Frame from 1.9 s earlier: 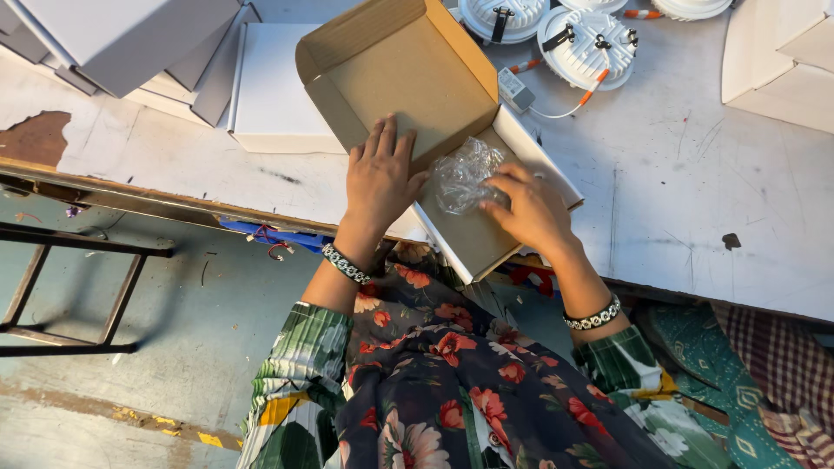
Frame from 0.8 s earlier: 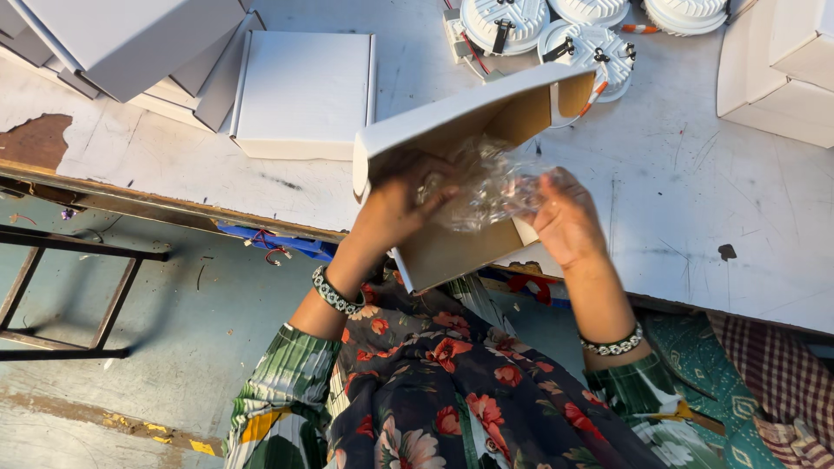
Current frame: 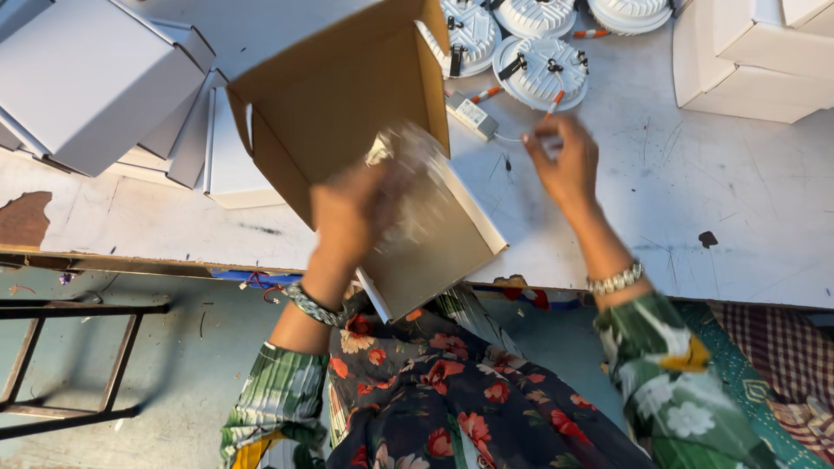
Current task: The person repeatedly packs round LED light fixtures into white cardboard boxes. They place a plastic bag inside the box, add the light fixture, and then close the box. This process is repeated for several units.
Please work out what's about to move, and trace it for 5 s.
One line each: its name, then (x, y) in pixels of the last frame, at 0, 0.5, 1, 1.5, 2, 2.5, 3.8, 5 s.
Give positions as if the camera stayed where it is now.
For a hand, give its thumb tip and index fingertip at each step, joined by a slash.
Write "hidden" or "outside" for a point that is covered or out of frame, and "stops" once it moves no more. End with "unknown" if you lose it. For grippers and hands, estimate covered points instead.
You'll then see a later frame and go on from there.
white cardboard box: (391, 182) (410, 217) (409, 203) (388, 177) (390, 191) (375, 191) (387, 203) (387, 203)
clear plastic bag: (410, 189) (421, 243) (411, 196) (427, 208) (426, 178) (434, 188) (437, 195) (395, 213)
round white LED light with driver: (542, 72) (548, 75) (633, 100) (514, 230) (505, 208) (478, 206) (436, 194) (394, 216)
left hand: (405, 189)/(406, 173) (415, 236)/(420, 227) (408, 173)/(411, 163) (444, 167)/(440, 162) (456, 193)/(457, 177) (468, 221)/(480, 185) (414, 155)/(439, 151) (384, 227)/(394, 204)
right hand: (522, 139)/(536, 129) (522, 106)/(523, 74) (665, 119)/(686, 85) (566, 233)/(569, 203) (528, 229)/(549, 205) (499, 233)/(522, 200) (456, 213)/(479, 175) (506, 208)/(543, 189)

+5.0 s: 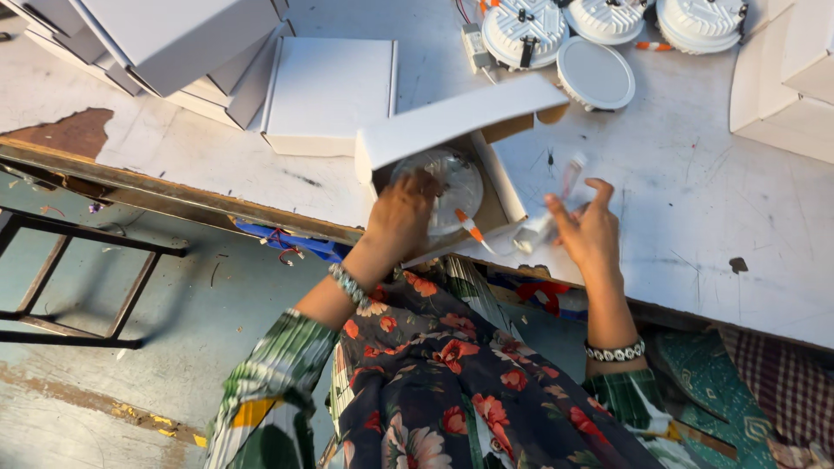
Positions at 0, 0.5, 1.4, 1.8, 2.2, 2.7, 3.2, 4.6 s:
white cardboard box: (450, 169) (450, 169) (450, 169) (448, 169) (478, 169) (474, 174) (460, 164) (460, 171)
clear plastic bag: (440, 189) (438, 202) (423, 218) (423, 218) hidden hidden hidden hidden
left hand: (423, 203)/(437, 181) (436, 190)/(430, 183) (366, 253)/(364, 235) (406, 213)/(357, 148) (442, 250)/(419, 185) (441, 267)/(425, 204) (424, 247)/(403, 226) (409, 251)/(395, 197)
right hand: (545, 202)/(584, 190) (535, 229)/(552, 204) (548, 160)/(554, 141) (528, 105)/(531, 77) (556, 192)/(550, 174) (548, 228)/(539, 200) (538, 198)/(535, 199) (523, 244)/(525, 174)

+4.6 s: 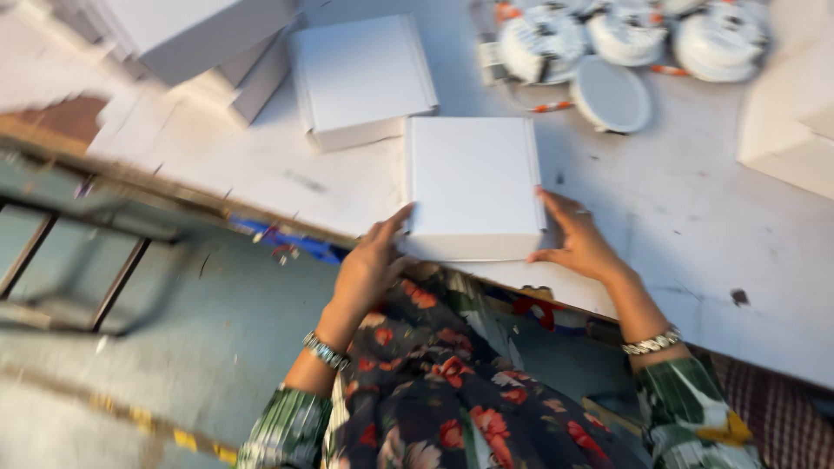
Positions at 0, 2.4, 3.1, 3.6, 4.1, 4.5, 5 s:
white cardboard box: (362, 81) (362, 81) (411, 164) (435, 220) (448, 221) (463, 197) (438, 139)
left hand: (413, 263)/(404, 207) (366, 196)/(361, 177) (408, 243)/(399, 203) (395, 286)/(403, 277) (409, 298)/(405, 250) (405, 258)/(380, 217) (422, 260)/(418, 253)

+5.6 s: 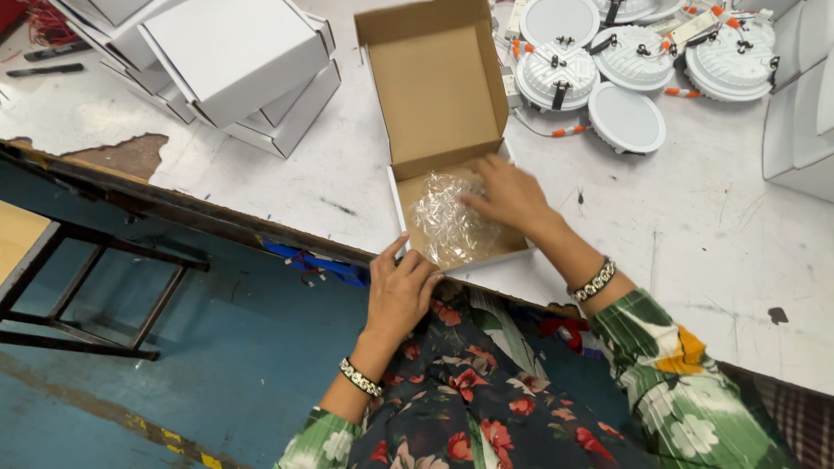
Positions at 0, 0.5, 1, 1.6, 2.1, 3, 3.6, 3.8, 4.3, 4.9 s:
clear plastic bag: (456, 218) (472, 220) (472, 212) (560, 178) (490, 181) (469, 182) (484, 160) (463, 162) (453, 163) (449, 165)
round white LED light with driver: (625, 117) (625, 117) (625, 117) (625, 117) (625, 117) (639, 134) (560, 230) (555, 204) (529, 208) (478, 216)
left hand: (440, 274)/(434, 266) (468, 233)/(443, 195) (426, 190)/(423, 196) (515, 246)/(498, 194) (493, 242)/(482, 204) (484, 239)/(478, 220) (480, 182)/(476, 171) (493, 185)/(490, 177) (506, 202)/(511, 173) (523, 235)/(554, 210)
right hand: (464, 190)/(473, 169) (497, 201)/(494, 198) (526, 209)/(531, 197) (566, 227)/(576, 186) (567, 225)/(514, 212) (661, 156)/(651, 149) (612, 238)/(619, 215) (568, 235)/(587, 208) (534, 252)/(547, 228) (514, 271)/(513, 246)

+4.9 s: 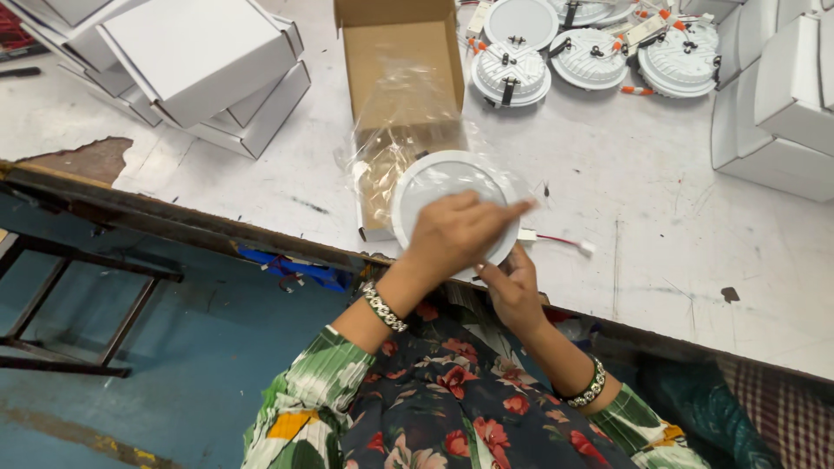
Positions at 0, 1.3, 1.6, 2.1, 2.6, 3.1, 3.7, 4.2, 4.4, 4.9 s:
clear plastic bag: (417, 150) (598, 241) (578, 284) (457, 157) (426, 168) (432, 189) (428, 208) (411, 212) (411, 216) (422, 225)
round white LED light with driver: (455, 208) (580, 278) (585, 284) (460, 166) (412, 172) (417, 185) (418, 209) (400, 212) (403, 218) (414, 221)
left hand: (497, 225)/(526, 199) (507, 242)/(523, 240) (531, 277)/(533, 266) (510, 268)/(508, 229) (418, 220)/(411, 206) (478, 249)/(451, 201) (468, 272)/(459, 243) (454, 231)/(453, 203) (461, 240)/(455, 231) (411, 167)/(420, 144)
right hand: (491, 262)/(490, 238) (584, 268)/(573, 241) (585, 272)/(580, 234) (483, 186)/(474, 160) (433, 206)/(415, 187) (539, 165)/(531, 166) (500, 137)/(518, 111) (444, 167)/(452, 133) (437, 191)/(435, 173) (465, 189)/(461, 165)

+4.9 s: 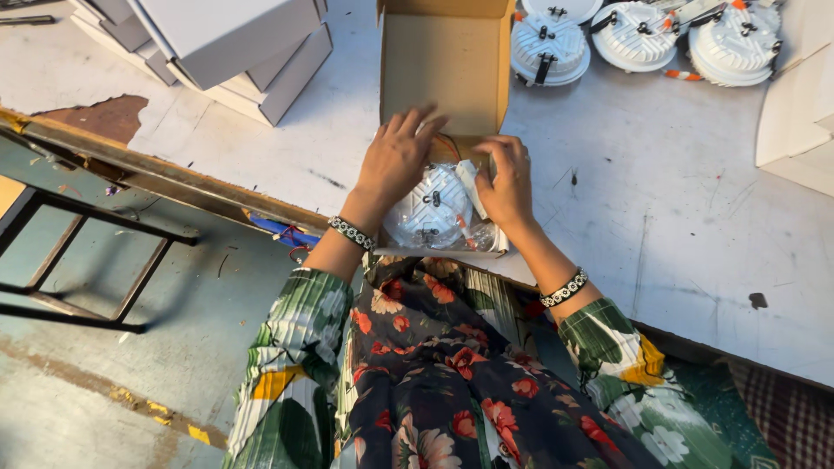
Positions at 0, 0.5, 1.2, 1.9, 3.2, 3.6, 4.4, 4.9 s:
white cardboard box: (443, 133) (443, 133) (449, 198) (459, 188) (455, 196) (455, 192) (455, 180) (454, 172)
left hand: (430, 149)/(440, 125) (373, 110)/(365, 96) (375, 279)/(364, 227) (410, 249)/(404, 238) (391, 262)/(384, 251) (393, 263)/(384, 248) (403, 260)/(391, 199) (397, 244)/(392, 199)
right hand: (483, 175)/(482, 150) (551, 66)/(508, 78) (494, 290)/(515, 248) (512, 247)/(515, 239) (520, 256)/(516, 253) (523, 260)/(523, 248) (508, 258)/(511, 202) (502, 239)/(509, 208)

